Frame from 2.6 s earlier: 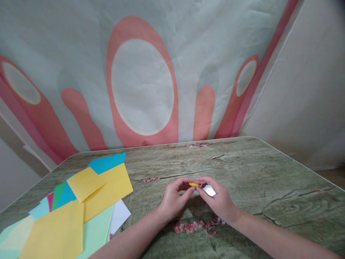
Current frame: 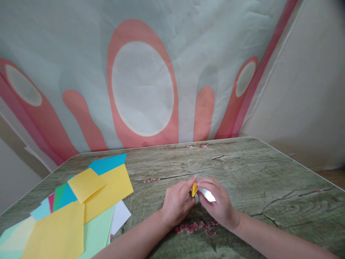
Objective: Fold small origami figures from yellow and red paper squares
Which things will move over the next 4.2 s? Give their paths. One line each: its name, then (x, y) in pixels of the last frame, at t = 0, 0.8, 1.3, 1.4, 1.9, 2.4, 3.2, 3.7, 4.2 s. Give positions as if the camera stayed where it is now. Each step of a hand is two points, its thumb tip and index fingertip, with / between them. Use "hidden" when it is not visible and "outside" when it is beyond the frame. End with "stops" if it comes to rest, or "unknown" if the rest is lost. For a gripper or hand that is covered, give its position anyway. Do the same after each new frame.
left hand: (191, 197)/(197, 178) (191, 196)/(196, 182) (189, 194)/(194, 175) (188, 192)/(193, 175) (189, 191)/(193, 177) (191, 191)/(192, 192) (191, 191)/(190, 192) (190, 188)/(188, 190) (191, 188)/(187, 189)
right hand: (201, 193)/(197, 186) (203, 196)/(200, 195) (200, 193)/(192, 185) (199, 192)/(190, 182) (197, 190)/(192, 189) (196, 191)/(193, 193) (196, 190)/(195, 194) (195, 186)/(195, 191) (195, 186)/(196, 189)

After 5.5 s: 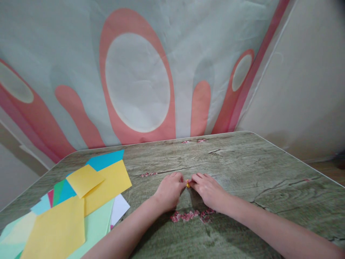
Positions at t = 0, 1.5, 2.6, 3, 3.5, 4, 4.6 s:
left hand: (182, 188)/(187, 187) (188, 180)/(186, 185) (189, 179)/(187, 184) (189, 178)/(189, 187) (185, 176)/(185, 184) (185, 176)/(185, 187) (185, 184)/(187, 184)
right hand: (194, 188)/(190, 186) (191, 180)/(189, 184) (191, 180)/(190, 182) (192, 179)/(193, 176) (191, 184)/(187, 179) (194, 182)/(189, 182) (192, 182)/(191, 185)

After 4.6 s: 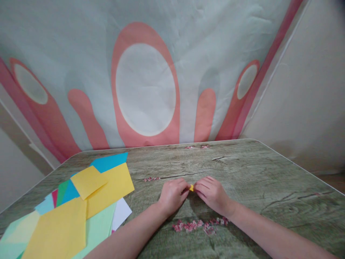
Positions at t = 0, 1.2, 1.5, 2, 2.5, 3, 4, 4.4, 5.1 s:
left hand: (189, 191)/(190, 190) (191, 193)/(191, 195) (192, 190)/(190, 192) (192, 187)/(188, 191) (192, 188)/(188, 190) (192, 188)/(187, 182) (191, 193)/(191, 189) (190, 191)/(192, 184) (193, 192)/(191, 194)

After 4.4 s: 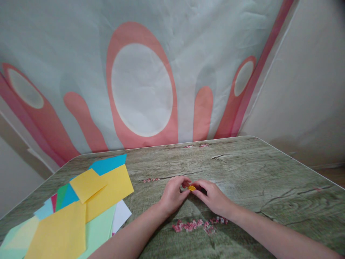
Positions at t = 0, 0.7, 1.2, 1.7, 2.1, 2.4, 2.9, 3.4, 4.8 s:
small yellow origami figure: (192, 189) (193, 188) (193, 193) (194, 189) (193, 199) (191, 193) (192, 190) (192, 189) (191, 182)
left hand: (190, 191)/(191, 184) (192, 192)/(191, 193) (193, 194)/(191, 197) (190, 189)/(191, 191) (188, 188)/(191, 187) (186, 187)/(190, 185) (190, 190)/(192, 187) (190, 189)/(191, 189) (191, 180)/(191, 180)
right hand: (192, 191)/(191, 189) (194, 190)/(192, 188) (195, 192)/(198, 198) (197, 188)/(193, 190) (197, 192)/(193, 189) (194, 196)/(190, 193) (197, 184)/(196, 186) (195, 189)/(193, 191) (199, 184)/(197, 185)

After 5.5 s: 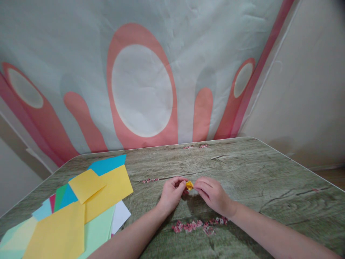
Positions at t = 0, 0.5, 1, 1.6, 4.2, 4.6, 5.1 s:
left hand: (187, 182)/(189, 182) (187, 179)/(187, 181) (188, 181)/(189, 182) (185, 178)/(188, 180) (186, 186)/(189, 185) (185, 187)/(190, 185) (190, 190)/(190, 189)

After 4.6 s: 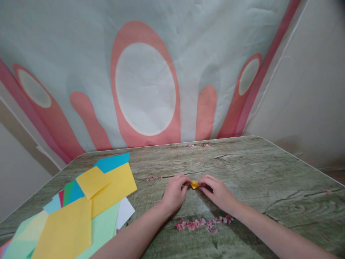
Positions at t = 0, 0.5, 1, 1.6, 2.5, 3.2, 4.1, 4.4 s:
small yellow origami figure: (195, 185) (195, 185) (195, 182) (226, 157) (244, 147) hidden (250, 141) (249, 140)
right hand: (201, 187)/(198, 187) (200, 186)/(199, 188) (203, 184)/(200, 185) (234, 159)/(229, 159) (246, 147)/(247, 147) unknown

